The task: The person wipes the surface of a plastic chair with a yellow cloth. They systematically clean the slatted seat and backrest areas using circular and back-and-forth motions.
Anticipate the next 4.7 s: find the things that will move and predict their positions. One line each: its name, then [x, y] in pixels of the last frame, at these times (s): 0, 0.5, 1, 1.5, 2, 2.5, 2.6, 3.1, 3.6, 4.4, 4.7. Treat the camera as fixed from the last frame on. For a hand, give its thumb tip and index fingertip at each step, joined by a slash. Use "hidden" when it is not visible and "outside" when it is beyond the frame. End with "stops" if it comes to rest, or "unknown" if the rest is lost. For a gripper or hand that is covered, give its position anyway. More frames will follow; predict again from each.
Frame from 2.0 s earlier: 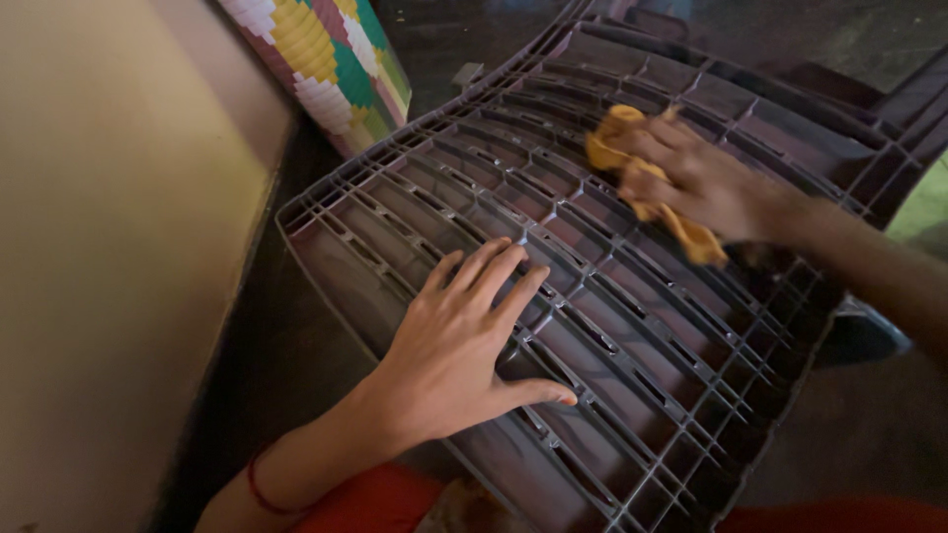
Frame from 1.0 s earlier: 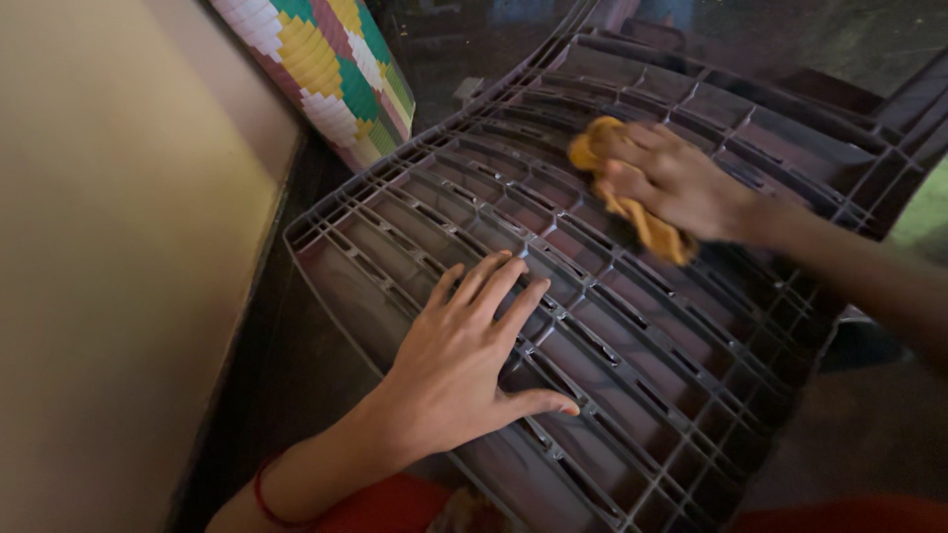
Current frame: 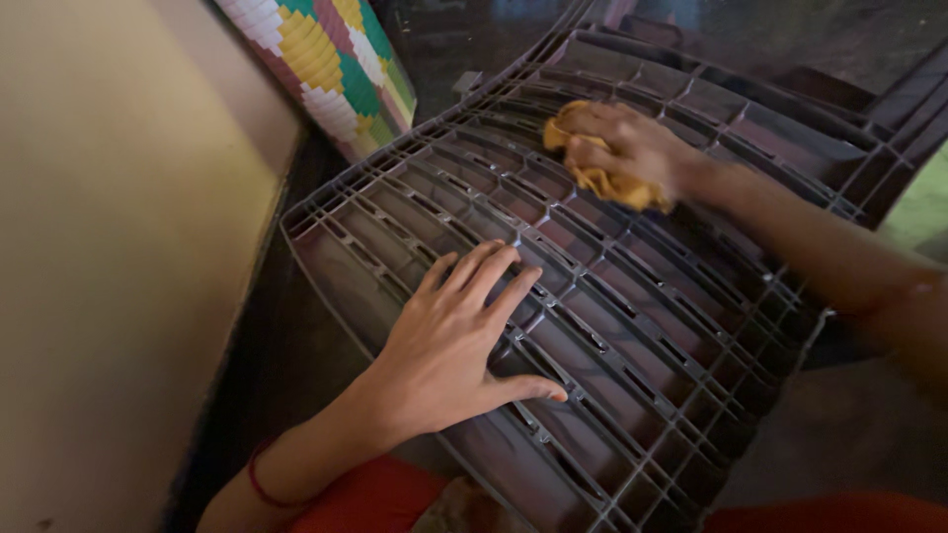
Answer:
yellow cloth: [595, 167] [513, 132] [616, 207] [673, 252] [568, 190] [595, 85] [608, 160] [561, 217] [579, 235] [738, 338] [787, 250]
dark slatted plastic chair: [595, 255] [593, 251] [594, 254] [592, 251] [588, 256] [581, 250] [581, 256] [597, 281] [599, 261] [585, 257] [600, 240]
left hand: [557, 397]/[527, 268] [562, 396]/[529, 266] [558, 399]/[529, 264] [560, 396]/[529, 261] [558, 398]/[526, 266] [553, 399]/[523, 265] [553, 397]/[523, 264] [555, 398]/[524, 263] [559, 398]/[528, 266] [484, 497]/[541, 372] [579, 474]/[619, 344]
right hand: [570, 161]/[563, 146] [487, 109]/[494, 114] [621, 199]/[603, 186] [692, 292]/[677, 257] [541, 169]/[541, 177] outside/[627, 36] [628, 43]/[613, 73] [527, 159]/[508, 128] [551, 214]/[542, 165] [769, 308]/[739, 281] [794, 216]/[787, 177]

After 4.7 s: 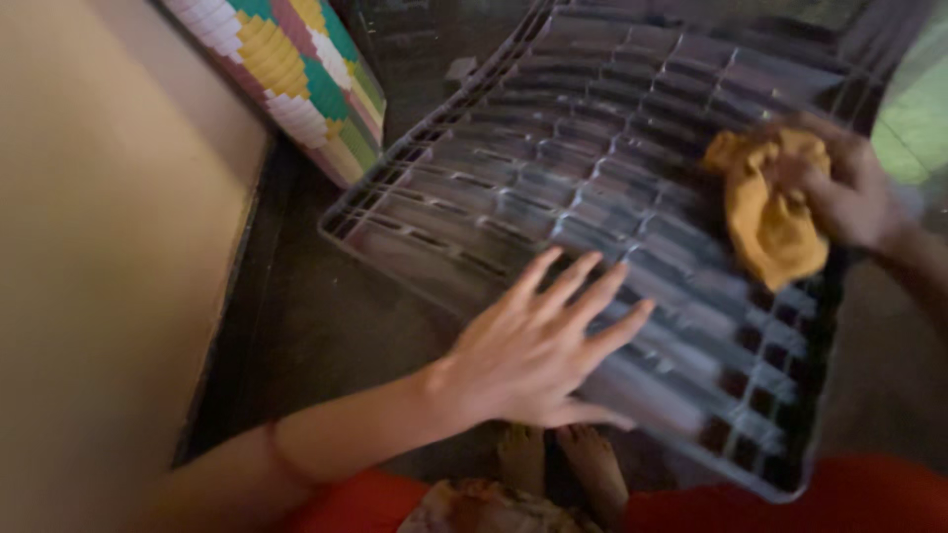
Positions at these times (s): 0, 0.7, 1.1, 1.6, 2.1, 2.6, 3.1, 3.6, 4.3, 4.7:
yellow cloth: [770, 204] [686, 328] [632, 314] [558, 300] [762, 390] [569, 341] [682, 372] [769, 356] [594, 301] [760, 197]
dark slatted plastic chair: [615, 207] [615, 193] [612, 187] [606, 186] [603, 177] [618, 194] [623, 199] stops
left hand: [625, 432]/[645, 303] [521, 344]/[583, 283] [492, 314]/[554, 283] [481, 318]/[514, 270] [471, 316]/[514, 272] [496, 369]/[537, 314] [538, 389]/[574, 337] [538, 406]/[581, 341] [535, 421]/[552, 314] [551, 444]/[560, 322]
right hand: [774, 171]/[761, 138] [703, 351]/[680, 313] [634, 324]/[623, 288] [569, 314]/[559, 282] [787, 412]/[758, 369] [566, 330]/[543, 314] [698, 332]/[656, 318] [787, 326]/[756, 305] [574, 253]/[563, 250] [704, 211]/[711, 174]

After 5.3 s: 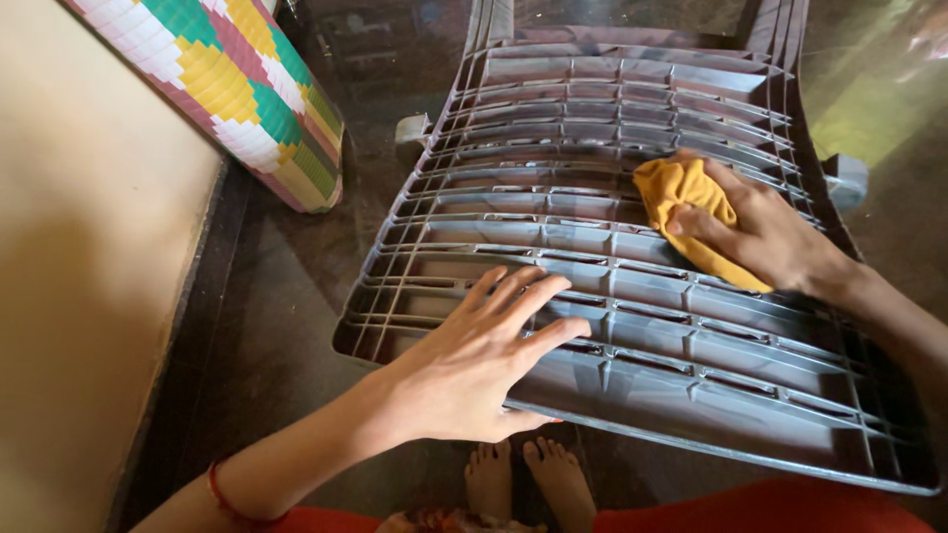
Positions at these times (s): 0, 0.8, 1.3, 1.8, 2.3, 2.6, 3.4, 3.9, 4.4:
yellow cloth: [684, 210] [499, 213] [744, 234] [692, 223] [456, 218] [502, 230] [824, 258] [725, 272] [463, 245]
left hand: [549, 426]/[579, 325] [551, 431]/[595, 330] [546, 431]/[594, 329] [541, 436]/[597, 335] stops
right hand: [678, 211]/[681, 167] [494, 225]/[484, 177] [740, 265]/[724, 222] [696, 248]/[676, 196] [459, 242]/[452, 201] [498, 256]/[488, 223] [815, 289]/[797, 238] [731, 299]/[706, 285] [467, 267]/[455, 252]

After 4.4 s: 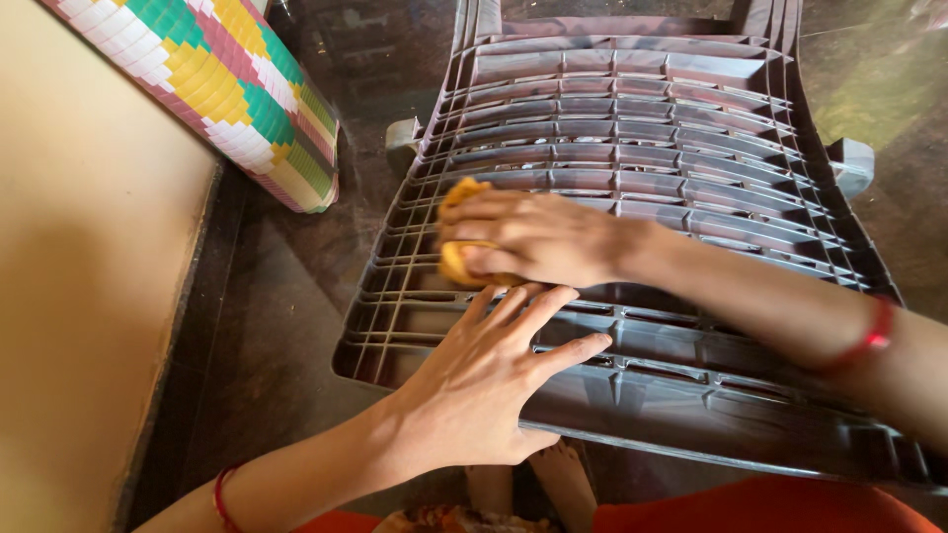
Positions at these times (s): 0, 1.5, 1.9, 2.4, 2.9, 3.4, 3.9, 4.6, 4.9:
yellow cloth: [464, 244] [659, 251] [463, 238] [606, 232] [835, 262] [618, 241] [478, 179] [773, 201] [655, 171]
left hand: [550, 445]/[603, 340] [538, 435]/[592, 334] [542, 437]/[595, 334] [545, 432]/[594, 329] [543, 433]/[593, 332] [553, 420]/[585, 335] [481, 273]/[486, 237] [493, 303]/[489, 240] [490, 318]/[495, 244]
right hand: [469, 267]/[456, 251] [679, 282]/[656, 258] [463, 276]/[439, 246] [652, 297]/[622, 264] [878, 302]/[855, 268] [621, 242]/[602, 210] [488, 199]/[476, 179] [806, 212]/[789, 185] [679, 198]/[670, 175]

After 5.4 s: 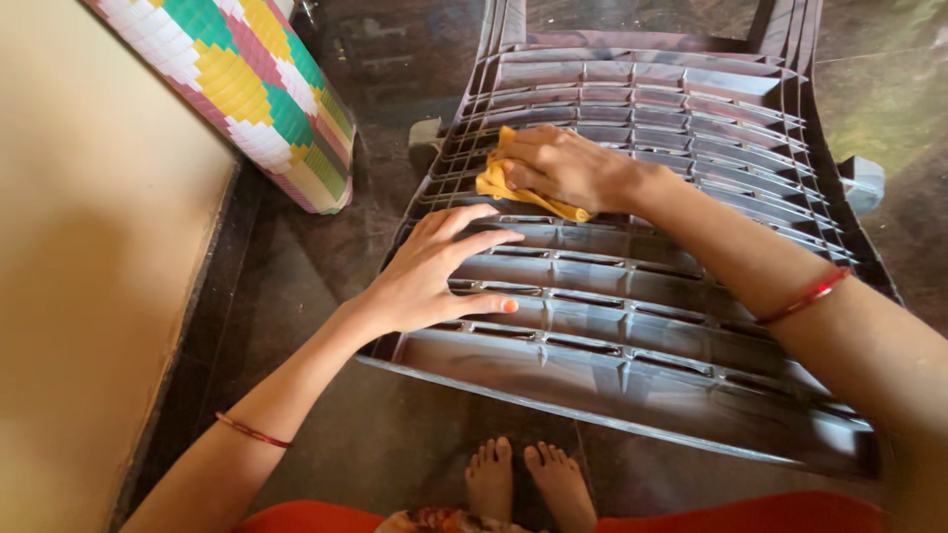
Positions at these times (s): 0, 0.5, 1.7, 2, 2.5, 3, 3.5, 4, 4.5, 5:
yellow cloth: [508, 181] [637, 158] [673, 139] [750, 158] [633, 136] [540, 144] [744, 151] [711, 162] [609, 168] [565, 169]
right hand: [504, 175]/[497, 150] [648, 145]/[630, 117] [689, 148]/[674, 116] [784, 169]/[775, 132] [638, 130]/[626, 126] [541, 136]/[532, 127] [760, 133]/[741, 122] [732, 162]/[712, 132] [605, 151]/[592, 140] [568, 173]/[555, 143]

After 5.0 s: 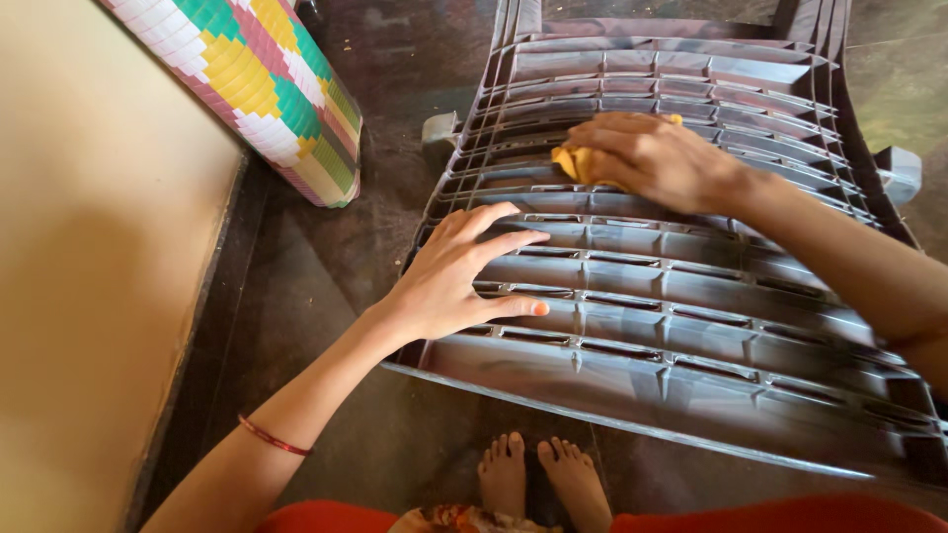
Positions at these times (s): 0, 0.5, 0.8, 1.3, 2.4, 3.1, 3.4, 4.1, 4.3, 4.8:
yellow cloth: [585, 163] [728, 163] [662, 139] [543, 150] [620, 189] [751, 183] [613, 169] [495, 200] [553, 191] [808, 195]
dark slatted plastic chair: [661, 204] [667, 196] [663, 183] [660, 173] [671, 180] [671, 180] [668, 183] [676, 185] [672, 182] [667, 181]
left hand: [537, 311]/[541, 239] [543, 315]/[544, 244] [563, 312]/[561, 237] [573, 307]/[562, 231] [569, 312]/[559, 236] [569, 311]/[556, 236] [568, 312]/[551, 229] [524, 312]/[468, 207] [524, 311]/[473, 206] [525, 309]/[476, 205]
right hand: [590, 167]/[574, 137] [768, 154]/[743, 151] [679, 136]/[662, 128] [559, 170]/[539, 153] [673, 214]/[625, 198] [780, 218]/[762, 205] [627, 200]/[610, 193] [503, 213]/[500, 189] [573, 219]/[559, 194] [817, 219]/[805, 183]

